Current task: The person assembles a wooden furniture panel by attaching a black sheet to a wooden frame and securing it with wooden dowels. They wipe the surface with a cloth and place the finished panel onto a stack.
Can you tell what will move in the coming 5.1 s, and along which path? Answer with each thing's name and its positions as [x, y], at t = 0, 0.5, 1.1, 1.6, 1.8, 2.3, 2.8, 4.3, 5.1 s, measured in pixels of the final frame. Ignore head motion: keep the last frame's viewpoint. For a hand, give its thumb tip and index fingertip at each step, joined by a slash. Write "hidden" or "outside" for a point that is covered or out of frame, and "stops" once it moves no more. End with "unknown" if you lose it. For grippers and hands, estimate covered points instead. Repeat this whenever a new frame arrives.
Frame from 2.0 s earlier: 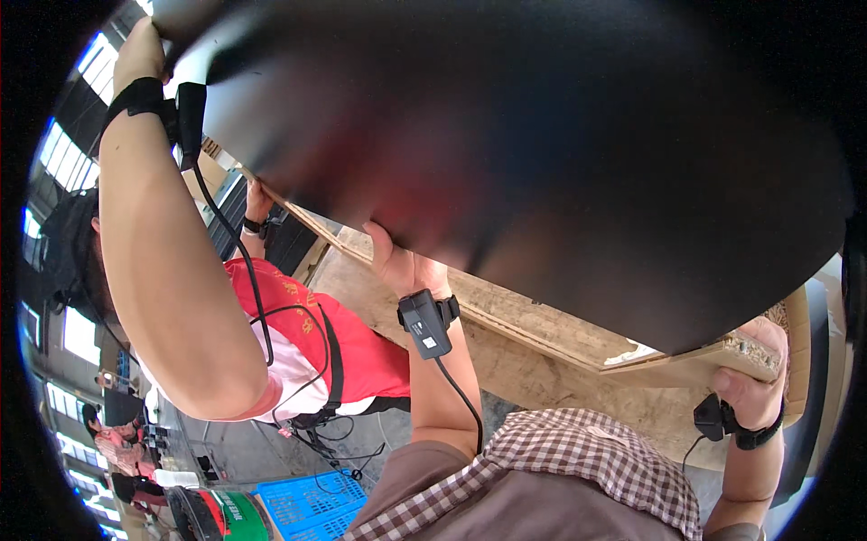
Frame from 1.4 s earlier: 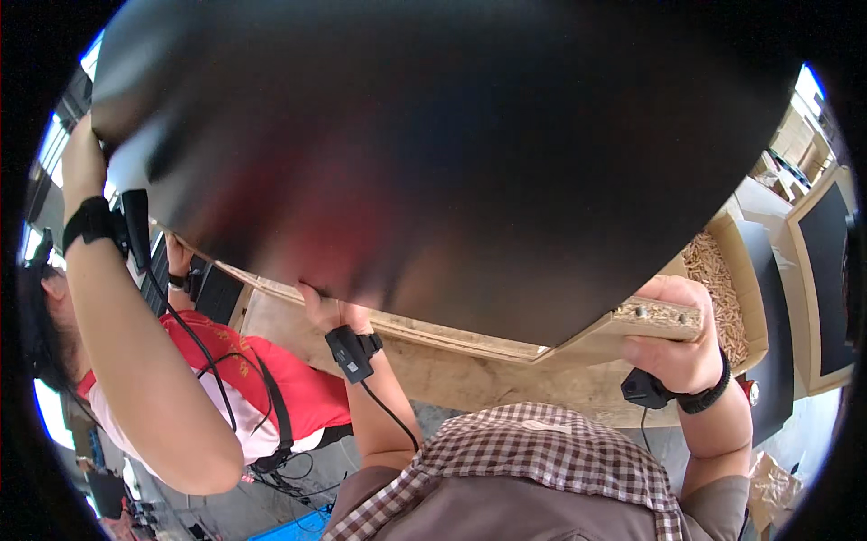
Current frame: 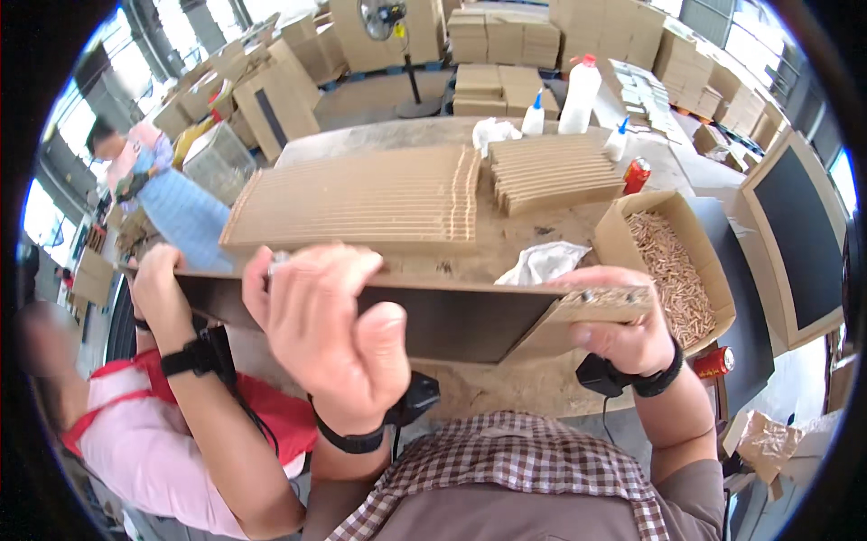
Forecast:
black panel with wooden frame: [413, 318] [439, 320] [291, 340] [350, 329] [336, 311] [337, 295] [338, 296] [445, 310] [399, 327]
left hand: [393, 301]/[366, 275] [375, 254]/[370, 281] [403, 308]/[389, 335] [376, 343]/[314, 331] [380, 370]/[346, 364] [404, 365]/[372, 357] [406, 370]/[376, 361] [488, 314]/[448, 337] [473, 355]/[436, 371]
right hand: [572, 342]/[552, 286] [569, 345]/[541, 293] [548, 396]/[546, 389] [470, 291]/[438, 315] [388, 247]/[349, 300] [381, 231]/[354, 305] [368, 280]/[377, 302] [556, 321]/[533, 324] [491, 251]/[478, 269]

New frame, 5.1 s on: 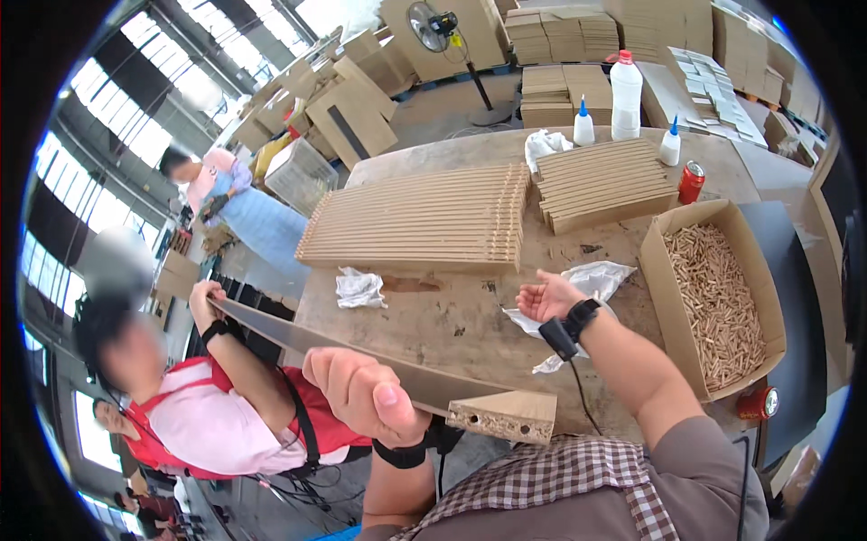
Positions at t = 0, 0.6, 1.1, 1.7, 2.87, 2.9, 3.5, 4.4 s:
black panel with wooden frame: [352, 354] [358, 338] [334, 322] [317, 330] [296, 357] [292, 360] [307, 373] [314, 357]
long wooden rail with dowels: hidden [408, 266] [397, 273] [398, 270] [369, 267] [366, 264] [350, 308] [346, 309]
left hand: [395, 382]/[389, 388] [393, 399]/[394, 393] [416, 372]/[408, 372] [420, 375]/[408, 376] [423, 360]/[412, 365] [423, 356]/[413, 362] [416, 356]/[413, 350] [481, 370]/[394, 354]
right hand: [537, 268]/[521, 286] [516, 264]/[502, 276] [502, 284]/[498, 290] [496, 281]/[486, 279] [519, 260]/[488, 260] [529, 250]/[495, 248] [584, 310]/[504, 296] [530, 298]/[492, 260]

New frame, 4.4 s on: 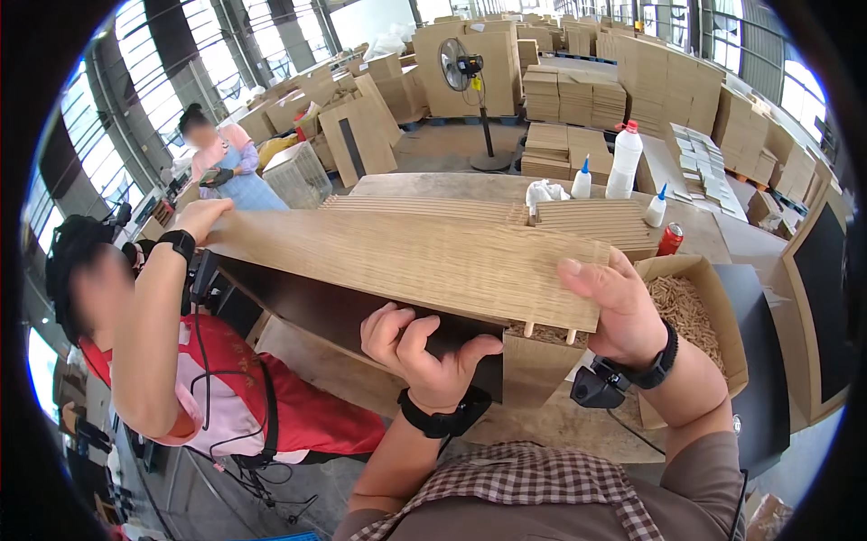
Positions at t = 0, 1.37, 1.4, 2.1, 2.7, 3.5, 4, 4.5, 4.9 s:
black panel with wooden frame: [345, 311] [325, 311] [325, 312] [309, 317] [368, 335] [363, 343] [372, 361] [410, 336] [335, 300]
long wooden rail with dowels: [406, 260] [397, 269] [397, 269] [330, 259] [375, 271] [369, 258] [332, 253] [422, 271] [402, 254]
left hand: [502, 342]/[427, 319] [492, 225]/[430, 255] [491, 225]/[429, 254] [506, 252]/[441, 245] [285, 205]/[294, 226] [348, 205]/[334, 218] [461, 235]/[390, 233] [426, 223]/[366, 235] [533, 257]/[451, 240]
right hand: [570, 261]/[534, 241] [518, 367]/[533, 329] [517, 363]/[530, 331] [547, 360]/[628, 259] [550, 349]/[605, 273] [580, 330]/[619, 253] [584, 363]/[655, 250] [543, 360]/[579, 274] [530, 343]/[548, 307]

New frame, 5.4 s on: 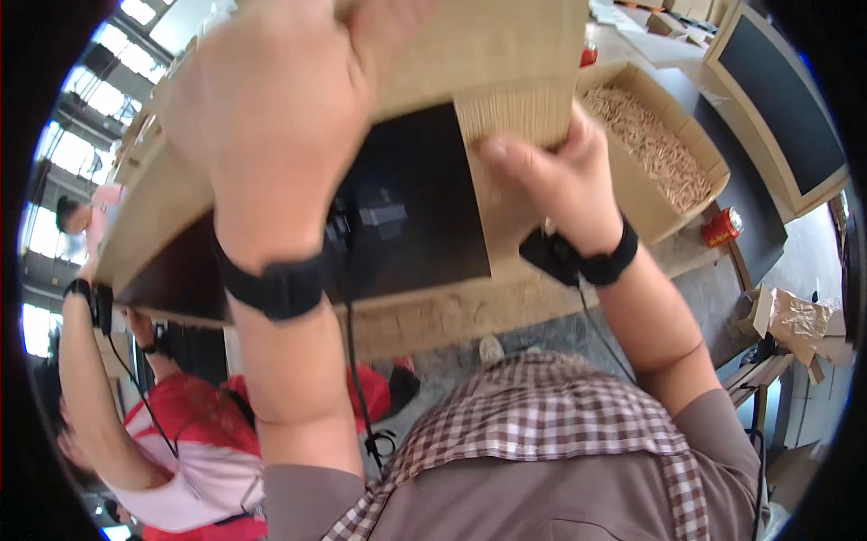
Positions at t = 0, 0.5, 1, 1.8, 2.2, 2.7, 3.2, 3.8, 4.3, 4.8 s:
black panel with wooden frame: [352, 230] [299, 290] [292, 298] [309, 266] [254, 333] [249, 304] [239, 300] [225, 298] [243, 290] [249, 292]
long wooden rail with dowels: [366, 61] [175, 188] [240, 142] [313, 100] [150, 235] [178, 198] [184, 196] [174, 202] [212, 178] [218, 191]
left hand: outside/[304, 38] [387, 87]/[328, 51] [378, 119]/[330, 109] [454, 91]/[416, 71] [453, 86]/[429, 62] [178, 251]/[128, 222] [173, 261]/[124, 221] [142, 289]/[107, 258] [246, 210]/[172, 170] [243, 226]/[167, 179]
right hand: [485, 144]/[492, 99] [520, 131]/[504, 93] [451, 151]/[595, 40] [438, 139]/[629, 57] [478, 130]/outside [478, 99]/outside [482, 91]/outside [509, 93]/outside [353, 134]/[379, 79] [334, 175]/[381, 93]

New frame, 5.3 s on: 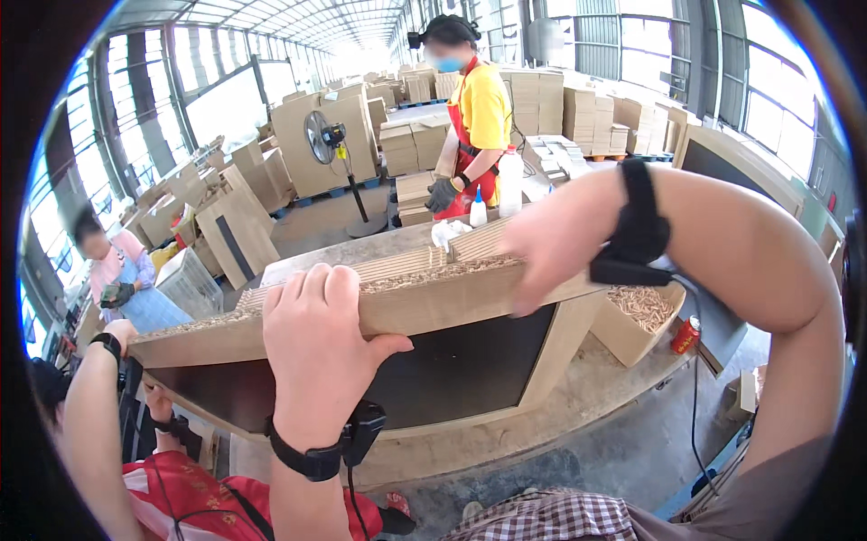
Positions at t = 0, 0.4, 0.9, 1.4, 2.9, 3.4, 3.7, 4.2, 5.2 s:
black panel with wooden frame: [386, 379] [401, 382] [466, 370] [503, 393] [346, 413] [393, 374] [410, 372] [374, 375] [375, 386]
long wooden rail with dowels: [373, 304] [402, 320] [432, 310] [493, 308] [332, 307] [382, 296] [380, 297] [349, 296] [363, 299]
left hand: [394, 345]/[356, 283] [405, 289]/[352, 313] [343, 280]/[331, 308] [496, 260]/[457, 271] [466, 310]/[378, 334] [301, 319]/[251, 348] [317, 312]/[262, 341] [286, 315]/[243, 342] [269, 228]/[279, 260]
right hand: [527, 303]/[540, 267] [573, 217]/[560, 267] [547, 282]/[564, 286] [568, 269]/[568, 289] [313, 239]/[288, 289] [320, 271]/[300, 300] [347, 295]/[304, 295] [293, 313]/[292, 325] [319, 300]/[303, 298]

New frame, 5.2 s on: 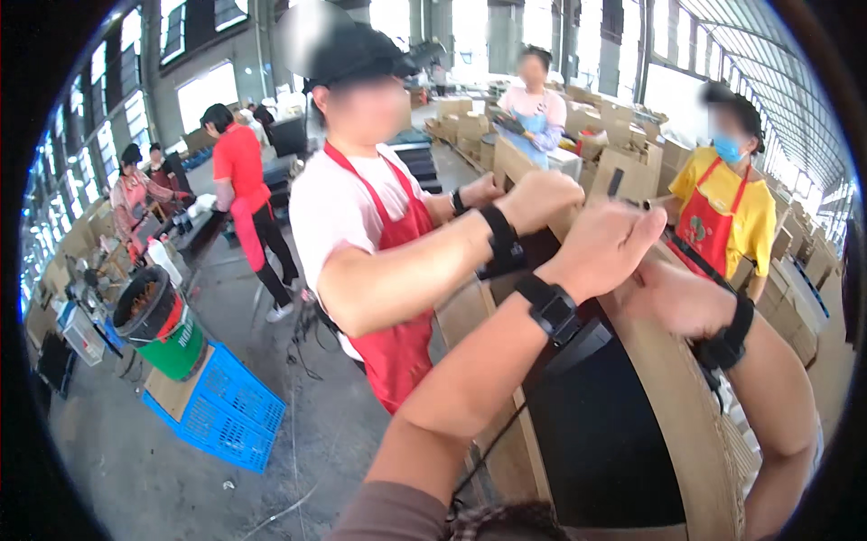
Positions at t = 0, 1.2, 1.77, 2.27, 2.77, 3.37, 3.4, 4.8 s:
black panel with wooden frame: [576, 379] [632, 426] [635, 452] [641, 462] [667, 530] [630, 491] [631, 493] [744, 470]
long wooden rail with dowels: [643, 338] [705, 407] [709, 430] [706, 435] [736, 485] [665, 468] [670, 466] [754, 459]
white cloth: hidden hidden hidden hidden hidden [630, 510] [630, 510] [697, 482]
left hand: [657, 230]/[639, 252] [713, 466]/[725, 429] [699, 467]/[729, 432] [742, 492]/[730, 423] [705, 508]/[756, 464] outside/[706, 483] outside/[711, 497] outside/[730, 522]
right hand: [628, 302]/[621, 288] [671, 500]/[710, 526] [674, 497]/[704, 529] [760, 515]/[780, 482] [733, 531]/[754, 509] outside outside [694, 492]/[703, 495]

